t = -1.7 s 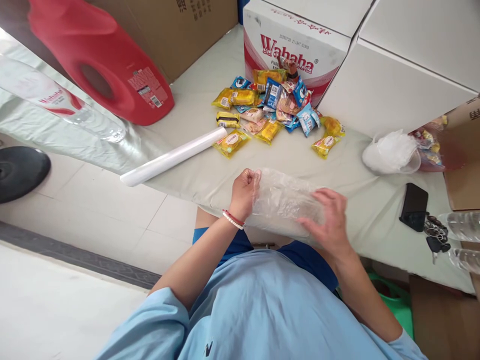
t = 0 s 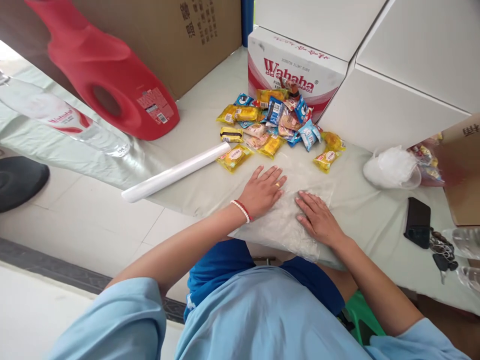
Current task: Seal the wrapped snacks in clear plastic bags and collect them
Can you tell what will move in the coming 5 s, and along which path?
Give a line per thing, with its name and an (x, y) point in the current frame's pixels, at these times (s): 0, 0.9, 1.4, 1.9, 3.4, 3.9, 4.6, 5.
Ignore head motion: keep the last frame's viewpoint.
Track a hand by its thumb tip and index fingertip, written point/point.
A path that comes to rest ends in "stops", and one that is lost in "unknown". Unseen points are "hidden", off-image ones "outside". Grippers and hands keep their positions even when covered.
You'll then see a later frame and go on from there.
light blue snack packet: (309, 135) (319, 138) (299, 149) (301, 141) (291, 199) stops
dark blue snack packet: hidden hidden (347, 157) (319, 169) hidden (297, 173) (337, 163) (334, 198)
left hand: (280, 193)/(286, 182) (273, 196)/(273, 179) (273, 196)/(273, 179) (273, 195)/(273, 178) (274, 200)/(272, 179) (277, 204)/(271, 176) (275, 197)/(271, 176) (275, 198)/(271, 177)
right hand: (302, 216)/(297, 198) (329, 142)/(327, 139) (356, 145)/(360, 147) (304, 151)/(308, 136) unknown

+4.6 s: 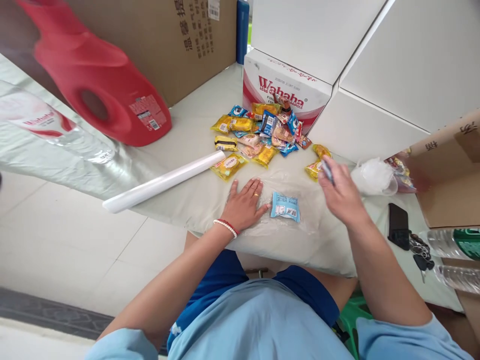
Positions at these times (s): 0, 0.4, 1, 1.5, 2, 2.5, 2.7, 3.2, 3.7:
clear plastic wrap sheet: (287, 210) (279, 207) (288, 209) (286, 213) (285, 212) (278, 220) (276, 219) (282, 217) (286, 203)
light blue snack packet: (285, 207) (282, 205) (285, 207) (285, 207) (283, 206) (285, 200) (278, 198) (281, 204) (281, 204)
dark blue snack packet: (328, 172) (326, 204) (323, 247) (343, 205) hidden hidden hidden hidden hidden
left hand: (269, 204)/(265, 184) (269, 206)/(265, 185) (262, 217)/(265, 214) (259, 226)/(260, 223) (252, 232)/(254, 233) (253, 224)/(246, 236) (253, 224)/(246, 236) (228, 243)/(248, 220) (260, 184)/(255, 186)
right hand: (319, 178)/(320, 158) (285, 212)/(285, 193) (313, 252)/(301, 234) (337, 213)/(327, 194) (277, 216)/(285, 189) (286, 210)/(287, 190) (280, 209)/(283, 188) (286, 255)/(295, 217) (313, 211)/(312, 214)

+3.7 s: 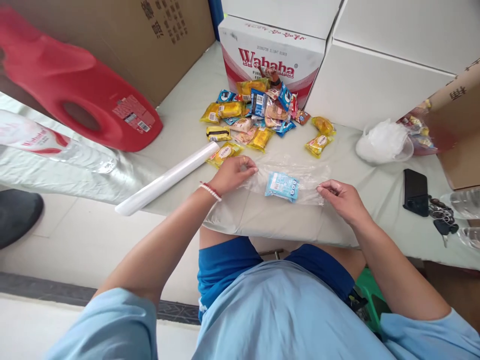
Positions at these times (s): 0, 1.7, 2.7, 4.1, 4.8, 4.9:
clear plastic wrap sheet: (287, 185) (285, 188) (288, 190) (294, 186) (299, 183) (300, 181)
light blue snack packet: (282, 186) (279, 186) (281, 185) (292, 183) (299, 180) (300, 180)
left hand: (257, 169)/(254, 172) (269, 161)/(254, 151) (285, 206)/(290, 192) (286, 189)/(285, 176) (293, 196)/(297, 172) (297, 207)/(303, 176)
right hand: (316, 189)/(316, 192) (275, 201)/(277, 201) (311, 196)/(311, 195) (299, 180)/(289, 183) (299, 186)/(296, 189) (304, 184)/(299, 191)

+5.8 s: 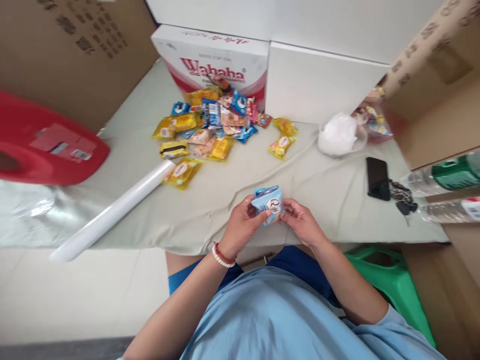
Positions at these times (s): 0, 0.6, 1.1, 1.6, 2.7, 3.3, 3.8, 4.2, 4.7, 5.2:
clear plastic wrap sheet: (268, 204) (379, 119) (375, 124) stops
light blue snack packet: (268, 205) (379, 119) (375, 124) stops
clear plastic wrap sheet: hidden hidden hidden (354, 110) (251, 237) (239, 237) (260, 230) (257, 210) (263, 218) (248, 193)
left hand: (276, 210)/(270, 197) (233, 218)/(236, 212) (233, 218)/(238, 212) (231, 221)/(237, 217) (251, 238)/(251, 233) (218, 228)/(219, 230) (268, 245)/(240, 198) (218, 220)/(216, 218) (236, 216)/(244, 203) (225, 194)/(228, 198)
right hand: (278, 213)/(275, 205) (391, 115)/(388, 116) unknown

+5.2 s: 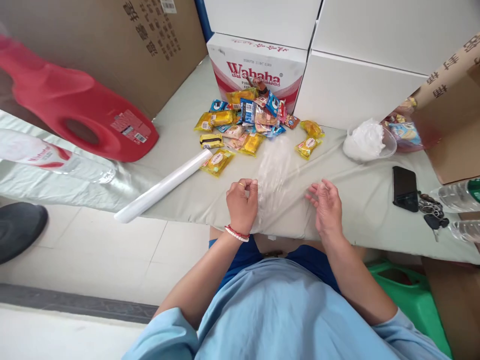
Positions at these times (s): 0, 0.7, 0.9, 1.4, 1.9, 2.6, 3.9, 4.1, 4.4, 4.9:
clear plastic wrap sheet: (276, 185) (270, 183) (276, 184) (285, 194) (277, 190) (271, 187) (266, 198) (264, 198) (270, 195) (267, 191)
pink snack packet: hidden hidden hidden hidden hidden (264, 112) (255, 188) stops
left hand: (256, 183)/(257, 188) (225, 172)/(225, 177) (246, 176)/(246, 172) (263, 198)/(259, 178) (254, 196)/(249, 175) (254, 197)/(248, 176) (252, 194)/(248, 175) stops
right hand: (316, 185)/(314, 181) (302, 182)/(305, 190) (299, 183)/(303, 191) (326, 195)/(327, 190) (307, 184)/(306, 173) (269, 104)/(268, 106) (265, 199)/(261, 180) (267, 199)/(261, 180) (270, 170)/(267, 164) (257, 126)/(262, 127)

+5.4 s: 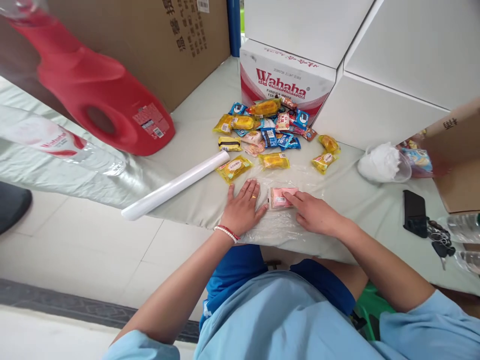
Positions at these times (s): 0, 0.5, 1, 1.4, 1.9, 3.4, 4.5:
clear plastic wrap sheet: (285, 208) (287, 211) (285, 211) (289, 201) (288, 193) (292, 196) (286, 189)
pink snack packet: (282, 202) (284, 200) (287, 203) (287, 203) (287, 203) (281, 200) (291, 197)
left hand: (266, 204)/(261, 183) (266, 205)/(262, 184) (257, 237)/(264, 206) (254, 210)/(255, 212) (257, 179)/(255, 185) (250, 187)/(247, 191) (279, 199)/(284, 196)
right hand: (297, 211)/(282, 193) (285, 204)/(278, 188) (302, 234)/(300, 202) (320, 225)/(314, 225) (323, 188)/(319, 188) (281, 207)/(274, 192) (291, 176)/(281, 171)

